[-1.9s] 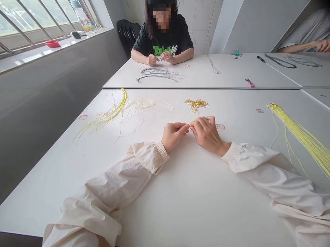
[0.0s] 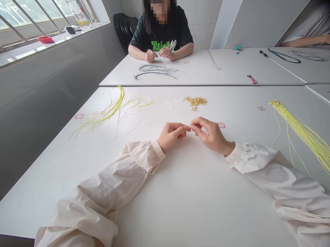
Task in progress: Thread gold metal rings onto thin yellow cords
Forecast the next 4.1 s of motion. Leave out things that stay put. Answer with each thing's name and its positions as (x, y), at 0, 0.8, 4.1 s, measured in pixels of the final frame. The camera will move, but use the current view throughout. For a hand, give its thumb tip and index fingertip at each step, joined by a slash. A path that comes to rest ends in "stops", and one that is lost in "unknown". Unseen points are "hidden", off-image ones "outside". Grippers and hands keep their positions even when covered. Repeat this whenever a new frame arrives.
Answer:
thin pale yellow cord: (191, 129) (189, 128) (175, 127)
left hand: (189, 128)/(190, 135) (189, 126)/(190, 133) (173, 202)/(163, 215)
right hand: (192, 127)/(193, 131) (191, 127)/(191, 127) (203, 119)/(204, 125)

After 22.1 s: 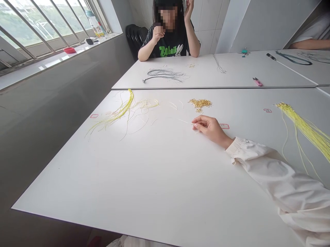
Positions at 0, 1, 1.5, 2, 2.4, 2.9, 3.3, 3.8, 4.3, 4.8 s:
thin pale yellow cord: (184, 121) (184, 121) (184, 122) (176, 135) (187, 136) stops
right hand: (194, 125)/(193, 124) (195, 125)/(193, 124) (195, 125)/(193, 124) (187, 141)/(184, 134) (189, 137)/(188, 130) (189, 135)/(188, 134) (189, 135)/(189, 137) (190, 136)/(190, 139) (191, 137)/(188, 133) (188, 136)/(187, 137)

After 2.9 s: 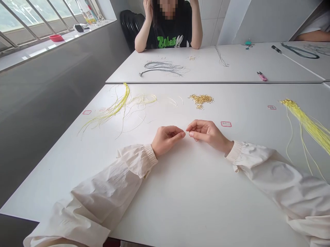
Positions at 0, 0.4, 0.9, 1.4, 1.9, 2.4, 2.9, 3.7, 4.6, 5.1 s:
thin pale yellow cord: (186, 133) (187, 134) (187, 135) (186, 132) (186, 133) (186, 134) (188, 128) (177, 162) (203, 142) (202, 142)
left hand: (186, 134)/(184, 137) (185, 137)/(187, 138) (185, 136)/(186, 138) (187, 133)/(184, 137) (187, 134)/(185, 137) (186, 135)/(186, 138) (184, 130)/(183, 134) (161, 164)/(165, 179) (192, 121)/(194, 124) (191, 121)/(192, 126)
right hand: (190, 134)/(189, 133) (190, 134)/(190, 136) (190, 135)/(191, 138) (191, 136)/(188, 132) (188, 135)/(188, 136) (188, 134)/(188, 137) (195, 127)/(195, 129) (223, 96)/(216, 96) (194, 132)/(198, 104) (195, 129)/(194, 108)

